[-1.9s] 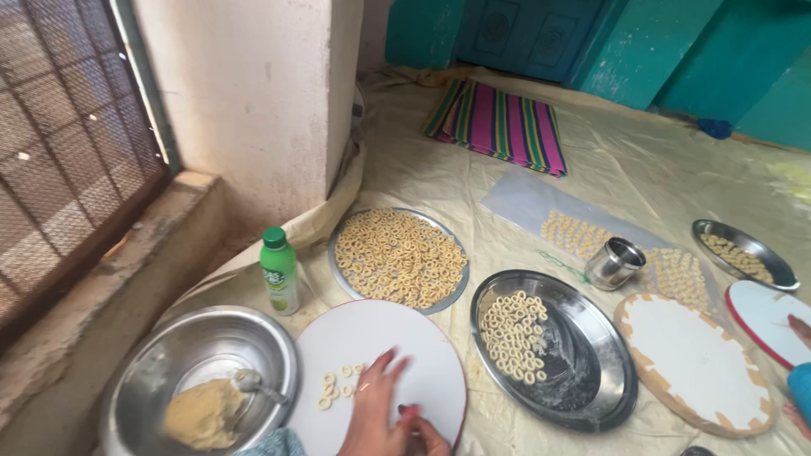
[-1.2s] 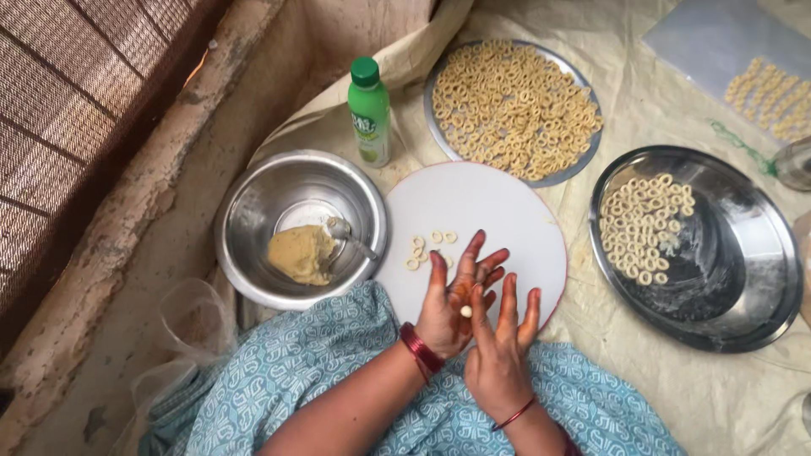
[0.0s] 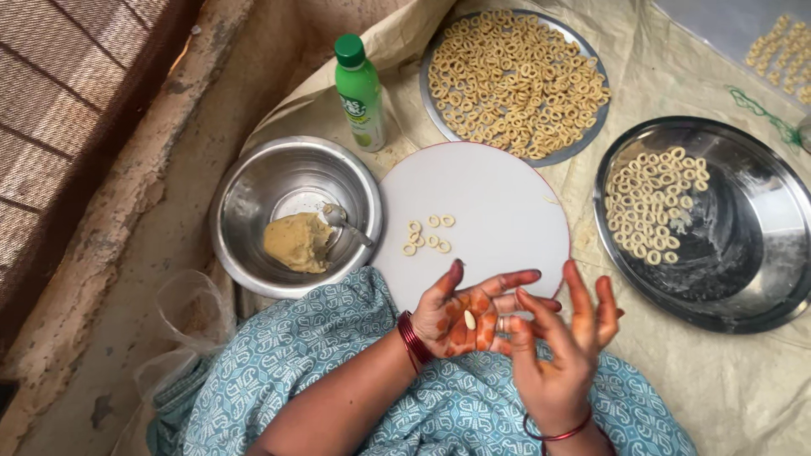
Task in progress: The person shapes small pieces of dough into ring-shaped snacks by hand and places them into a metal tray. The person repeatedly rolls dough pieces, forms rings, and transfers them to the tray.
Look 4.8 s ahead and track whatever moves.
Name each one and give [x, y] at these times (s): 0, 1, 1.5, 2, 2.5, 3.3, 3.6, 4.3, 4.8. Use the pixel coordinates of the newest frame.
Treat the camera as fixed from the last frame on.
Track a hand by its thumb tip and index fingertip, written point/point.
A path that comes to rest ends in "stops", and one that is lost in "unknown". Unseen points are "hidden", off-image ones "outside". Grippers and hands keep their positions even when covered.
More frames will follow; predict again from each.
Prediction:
small pale dough piece: [469, 319] [477, 344] [476, 338] [473, 344] [473, 341] hidden hidden hidden hidden
left hand: [450, 259]/[538, 278] [476, 284]/[554, 311] [470, 276]/[549, 304] [467, 281]/[549, 310] [485, 292]/[542, 317] [486, 291]/[482, 294] stops
right hand: [518, 323]/[521, 299] [648, 302]/[645, 292] [630, 284]/[623, 270] [620, 287]/[624, 267] [647, 279]/[641, 273] [613, 274]/[614, 273] [612, 263]/[608, 269] [587, 270]/[583, 272] [573, 272]/[591, 277]

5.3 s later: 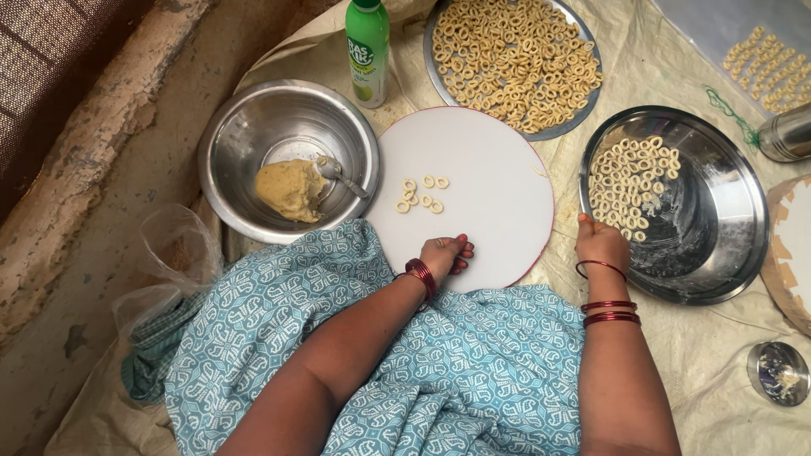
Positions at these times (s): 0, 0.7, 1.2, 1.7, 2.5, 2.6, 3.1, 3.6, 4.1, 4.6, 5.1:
left hand: [466, 235]/[472, 249] [475, 250]/[472, 252] [466, 238]/[467, 246] [461, 229]/[461, 248] [479, 241]/[473, 243] [473, 228]/[471, 240] [466, 233]/[467, 230] [455, 222]/[465, 231] [453, 220]/[462, 231] [454, 221]/[463, 231] [457, 229]/[465, 231]
right hand: [581, 216]/[581, 241] [568, 239]/[571, 240] [574, 235]/[570, 239] [576, 226]/[581, 237] [556, 247]/[567, 249] [556, 252]/[564, 249] [560, 246]/[564, 244] [555, 253]/[563, 247] [551, 240]/[561, 244] [553, 251]/[567, 251] [560, 247]/[559, 245]

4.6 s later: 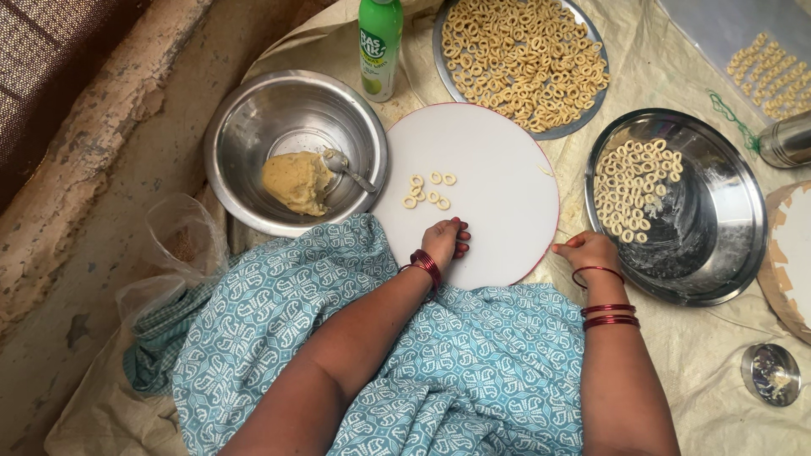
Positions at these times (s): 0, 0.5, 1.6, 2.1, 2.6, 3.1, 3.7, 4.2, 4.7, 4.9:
small pale dough piece: hidden hidden [396, 205] [383, 201] [385, 201] [386, 212] hidden hidden [454, 264] [452, 258]
left hand: [458, 219]/[466, 228] [461, 227]/[468, 229] [379, 146]/[434, 149] [369, 147]/[406, 148] [373, 150]/[406, 150] [356, 157]/[410, 159] [421, 201]/[474, 199] [427, 195]/[472, 191] [419, 201]/[475, 204] [419, 202]/[479, 208]
right hand: [556, 250]/[569, 251] [562, 246]/[562, 244] [570, 254]/[581, 253] [472, 243]/[460, 245] [472, 241]/[476, 223] [516, 246]/[551, 239] [443, 228]/[455, 177] [450, 213]/[465, 171] [450, 216]/[467, 174] [443, 223]/[457, 182]

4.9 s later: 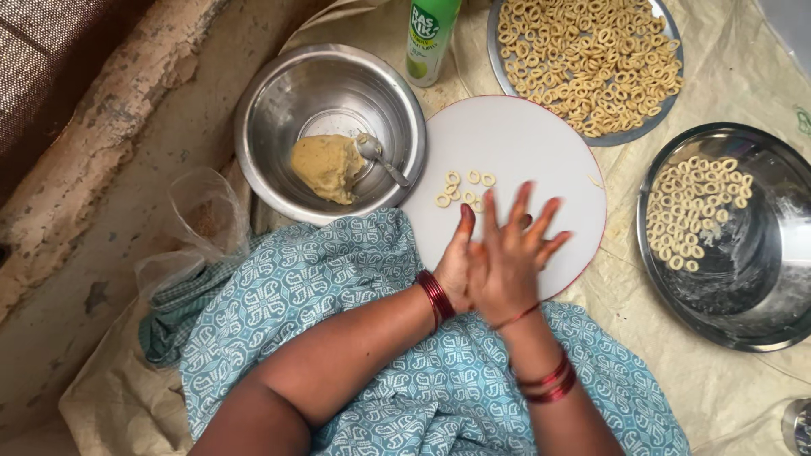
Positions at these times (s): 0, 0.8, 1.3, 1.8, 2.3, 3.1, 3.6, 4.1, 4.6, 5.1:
small pale dough piece: [484, 271] [469, 244] stops
left hand: [459, 208]/[523, 220] [418, 161]/[448, 149] [386, 137]/[425, 127] [405, 149]/[442, 147] [427, 164]/[461, 164] [437, 168]/[468, 169] stops
right hand: [484, 235]/[504, 191] [497, 247]/[518, 221] [476, 242]/[510, 216] [487, 238]/[526, 216] [480, 242]/[517, 214] [442, 268]/[478, 231] [444, 271]/[479, 234] [451, 243]/[484, 205] [439, 251]/[471, 215] [394, 305]/[425, 260]

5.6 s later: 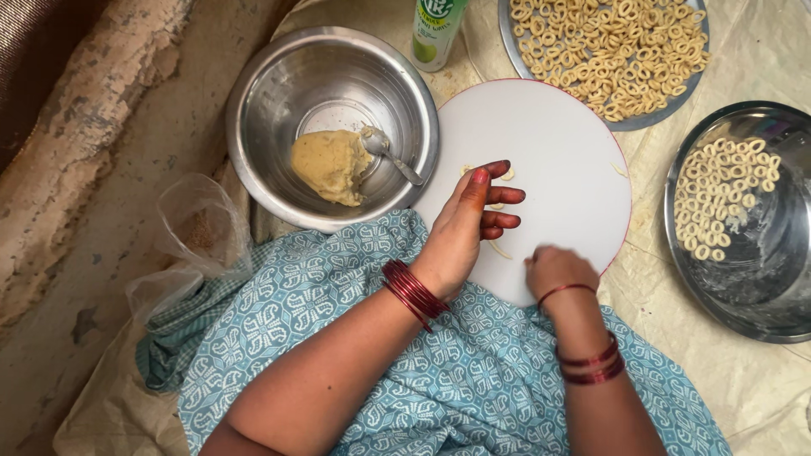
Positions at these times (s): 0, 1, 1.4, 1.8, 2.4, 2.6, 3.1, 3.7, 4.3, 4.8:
small pale dough piece: [499, 251] [542, 231] [539, 215] [550, 216] [559, 224] [557, 226] [560, 221] [545, 219] [552, 216] [548, 222]
left hand: [475, 172]/[507, 169] [527, 214]/[536, 206] [511, 195]/[516, 192] [523, 203]/[525, 192] [546, 238]/[562, 213] [545, 240]/[566, 210] [542, 234]/[563, 204] [544, 230]/[543, 216] [538, 219]/[548, 219] [537, 218]/[542, 227]
right hand: [520, 261]/[531, 267] [561, 219]/[541, 212] [560, 238]/[549, 212] [566, 227]/[556, 210] [570, 228]/[571, 214] [566, 232]/[565, 215] [568, 229]/[572, 209] [572, 225]/[564, 205] [566, 226]/[566, 207] [560, 229]/[560, 209]

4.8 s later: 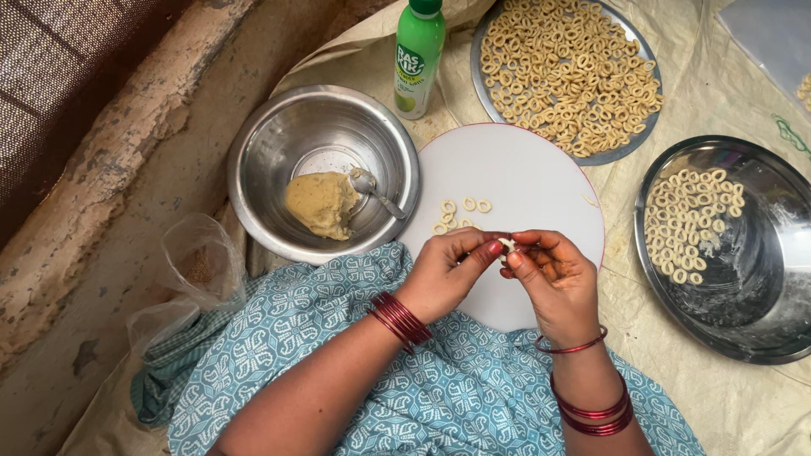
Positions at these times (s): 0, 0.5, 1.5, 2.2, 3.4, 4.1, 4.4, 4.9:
small pale dough piece: [507, 250] [506, 244] [506, 249] [508, 250] [504, 242] [503, 243] [500, 242] [617, 243]
left hand: [495, 246]/[503, 254] [497, 252]/[502, 246] [489, 235]/[502, 255] [494, 243]/[502, 254] [491, 254]/[499, 235] [493, 251]/[497, 241] [486, 250]/[495, 237] [474, 226]/[484, 218]
right hand: [517, 255]/[517, 238] [533, 246]/[525, 234] [515, 254]/[507, 242] [530, 250]/[509, 241] [528, 242]/[512, 236] [522, 242]/[505, 227] [517, 234]/[496, 229] [657, 219]/[641, 215]

